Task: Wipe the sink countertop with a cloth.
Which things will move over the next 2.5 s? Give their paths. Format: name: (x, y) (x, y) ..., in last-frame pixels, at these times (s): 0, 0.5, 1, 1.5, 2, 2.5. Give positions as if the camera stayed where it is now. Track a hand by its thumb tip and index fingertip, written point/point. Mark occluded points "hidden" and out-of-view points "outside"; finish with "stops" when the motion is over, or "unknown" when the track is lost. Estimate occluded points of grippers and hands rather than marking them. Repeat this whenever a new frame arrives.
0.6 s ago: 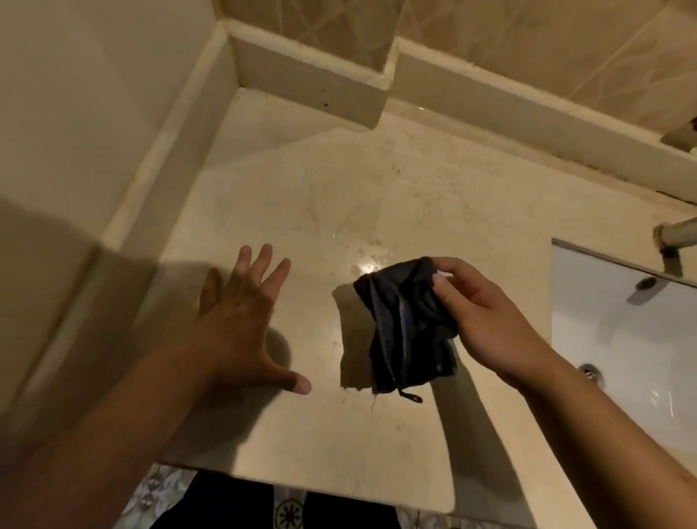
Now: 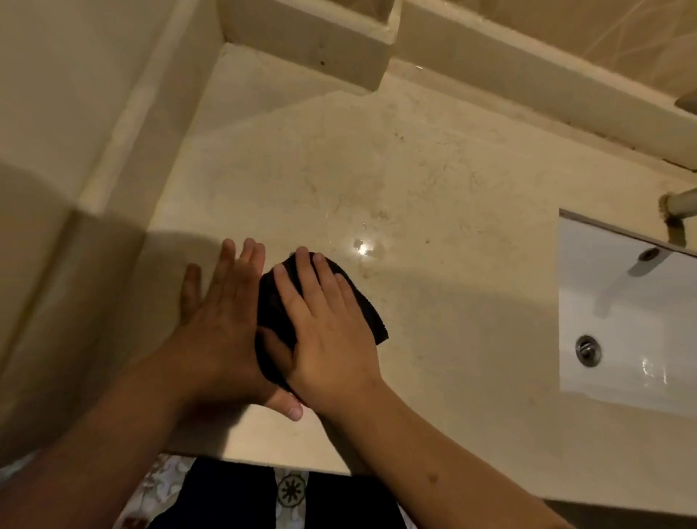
dark cleaning cloth: (316, 316) (526, 342) (385, 372) (549, 368) (437, 392) (569, 364)
left hand: (302, 421)/(257, 243) (329, 401)/(281, 247) (396, 452)/(353, 313) (406, 450)/(357, 297) (462, 455)/(383, 328) (467, 487)/(383, 332)
right hand: (268, 325)/(282, 268) (519, 331)/(526, 303) (370, 387)/(356, 341) (547, 373)/(537, 342) (421, 401)/(406, 365) (574, 370)/(569, 344)

